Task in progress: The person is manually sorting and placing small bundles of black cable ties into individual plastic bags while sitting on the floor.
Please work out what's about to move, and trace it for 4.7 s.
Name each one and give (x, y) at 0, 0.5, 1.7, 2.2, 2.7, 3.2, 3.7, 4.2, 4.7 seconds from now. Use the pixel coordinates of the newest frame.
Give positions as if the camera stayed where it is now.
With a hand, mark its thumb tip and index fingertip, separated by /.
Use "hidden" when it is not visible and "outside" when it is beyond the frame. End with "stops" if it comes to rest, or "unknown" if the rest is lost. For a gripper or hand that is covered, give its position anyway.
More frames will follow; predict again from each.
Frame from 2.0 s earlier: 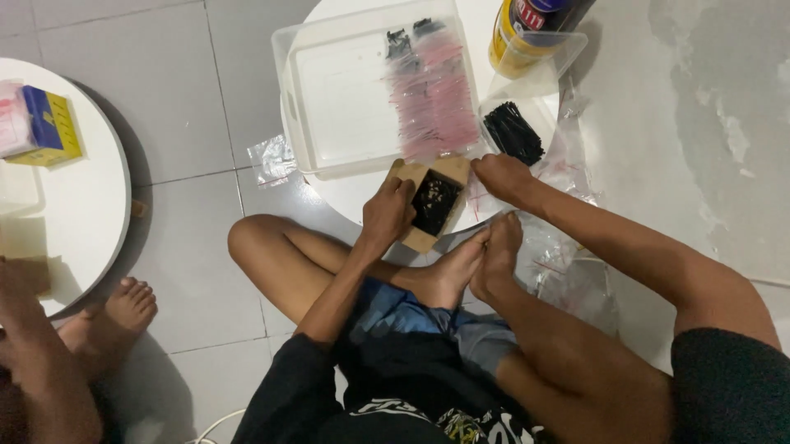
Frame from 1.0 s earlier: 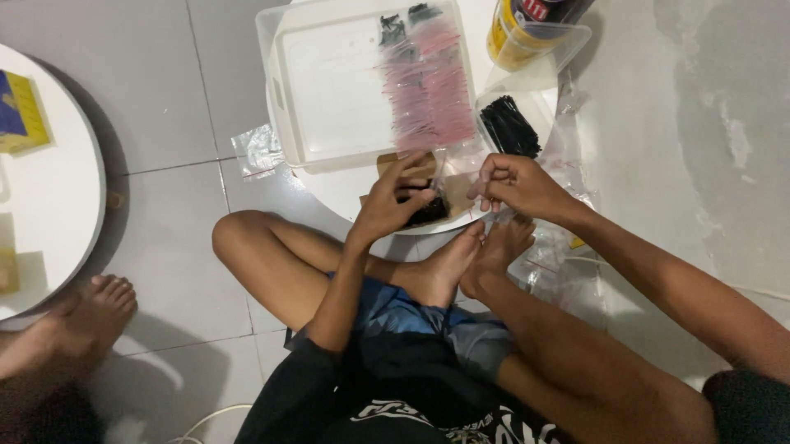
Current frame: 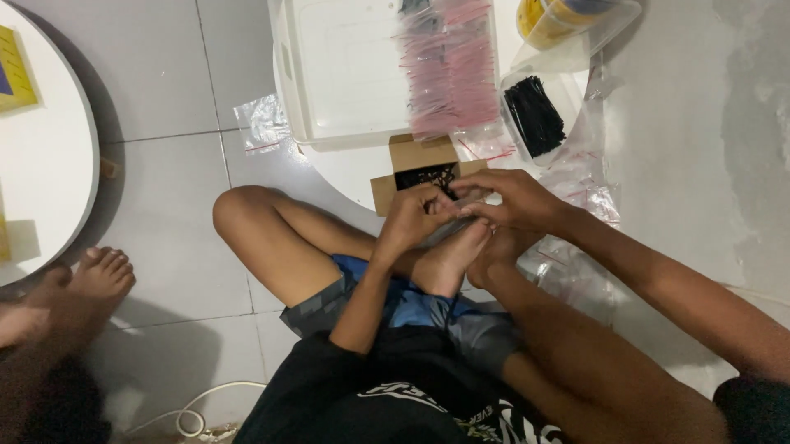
small clear zip bag: (458, 203) (455, 198) (438, 177) (395, 186) (420, 195) (424, 193) (429, 193) stops
left hand: (457, 216)/(450, 207) (451, 208)/(449, 185) (448, 197)/(447, 165) (425, 197)/(414, 172) (444, 191)/(429, 172) (444, 186)/(429, 173) (448, 188)/(435, 176) (450, 183)/(438, 172) (454, 185)/(442, 174)
right hand: (470, 211)/(460, 187) (460, 207)/(461, 181) (479, 200)/(451, 183) (452, 200)/(440, 191) (429, 198)/(443, 203) (462, 192)/(461, 184) (459, 182)/(455, 179) (456, 195)/(463, 196) (469, 172)/(467, 163)

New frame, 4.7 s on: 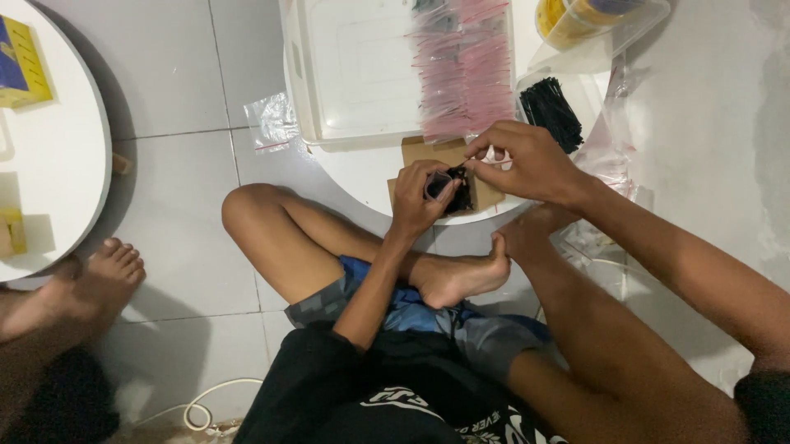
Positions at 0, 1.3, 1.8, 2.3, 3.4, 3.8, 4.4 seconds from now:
right hand: (474, 168)/(472, 158) (478, 167)/(472, 160) (469, 187)/(474, 182) (469, 197)/(472, 194) (464, 189)/(466, 189) (470, 190)/(469, 188) (472, 194)/(478, 187)

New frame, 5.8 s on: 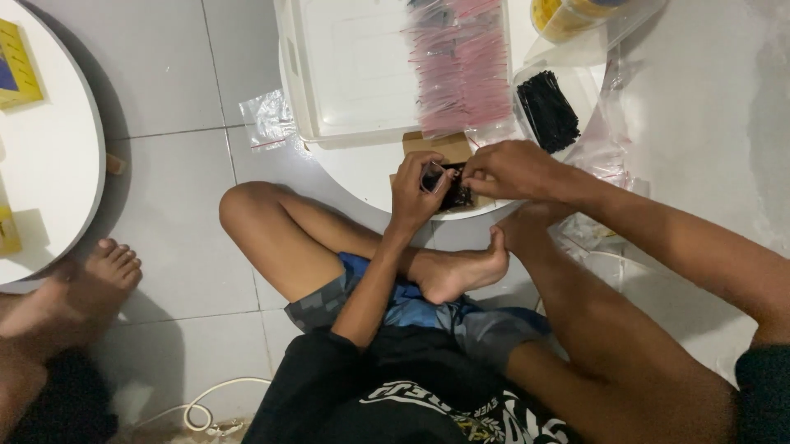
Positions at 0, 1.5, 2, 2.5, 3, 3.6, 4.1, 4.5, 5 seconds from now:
small clear zip bag: (432, 176) (432, 176) (433, 178) (430, 176) (430, 178) (430, 176) (416, 143) outside outside
left hand: (454, 170)/(441, 157) (455, 170)/(443, 157) (455, 168)/(444, 158) (453, 168)/(442, 156) (453, 168)/(442, 156) (449, 168)/(442, 150) (423, 140)/(428, 123) outside outside
right hand: (472, 185)/(476, 178) (481, 175)/(478, 169) (468, 163)/(468, 161) (467, 196)/(472, 186) (467, 196)/(470, 184) (465, 199)/(463, 189) (465, 200)/(458, 190) (472, 196)/(465, 186) (471, 195)/(464, 186)

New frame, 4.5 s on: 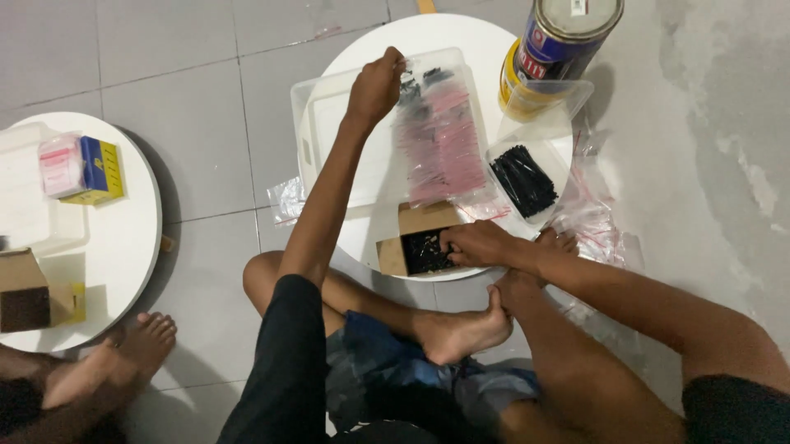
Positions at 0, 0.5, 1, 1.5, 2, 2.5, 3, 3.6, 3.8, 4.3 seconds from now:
small clear zip bag: (406, 79) (418, 90) (407, 98) stops
small clear zip bag: hidden hidden hidden hidden hidden (496, 261) (472, 287) (424, 252) (424, 242) (427, 239)
left hand: (402, 71)/(398, 71) (413, 78)/(412, 73) (379, 81)/(390, 77) (318, 193)/(322, 190) (312, 208)/(311, 203) (313, 204)/(306, 199) (400, 258)/(395, 247) (428, 255)/(427, 236) (419, 242)/(419, 233) (422, 246)/(420, 242)
right hand: (457, 259)/(450, 251) (457, 259)/(451, 250) (456, 255)/(449, 248) (451, 243)/(450, 233) (492, 254)/(500, 245) (509, 253)/(505, 240) (478, 289)/(469, 282) (432, 253)/(437, 240) (434, 243)/(440, 225) (433, 258)/(436, 247)

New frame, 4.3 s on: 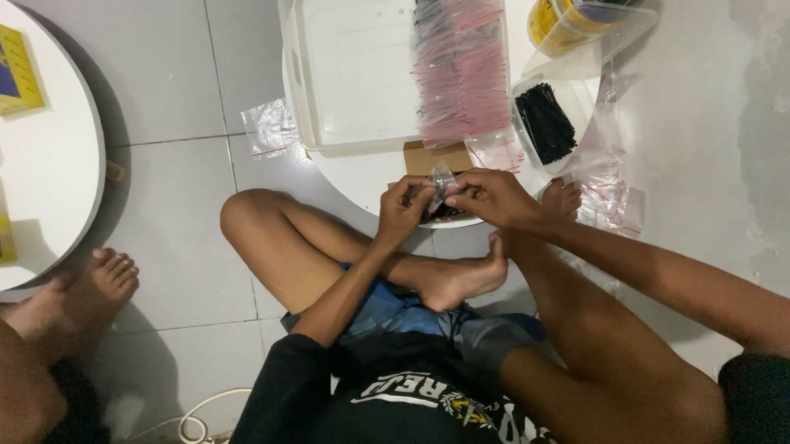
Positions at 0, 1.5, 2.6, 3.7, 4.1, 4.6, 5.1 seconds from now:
small clear zip bag: (442, 184) (435, 197) (430, 191) stops
left hand: (435, 191)/(433, 186) (435, 200)/(443, 184) (453, 185)/(436, 178) stops
right hand: (449, 205)/(451, 193) (440, 239)/(435, 199) (461, 206)/(459, 200) (466, 206)/(464, 194) (463, 209)/(470, 205) (455, 182)/(450, 172) (468, 202)/(467, 199)

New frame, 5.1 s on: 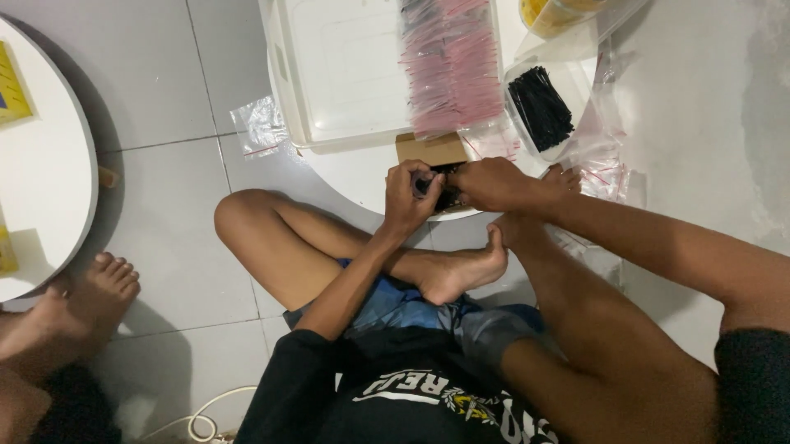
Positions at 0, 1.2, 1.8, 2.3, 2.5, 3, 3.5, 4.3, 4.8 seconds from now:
right hand: (464, 194)/(463, 191) (460, 195)/(461, 188) (442, 168)/(442, 165) (462, 187)/(460, 186) (461, 186)/(459, 186) (466, 186)/(464, 187) (462, 189)/(463, 190) (444, 181)/(442, 178) (459, 195)/(462, 190)

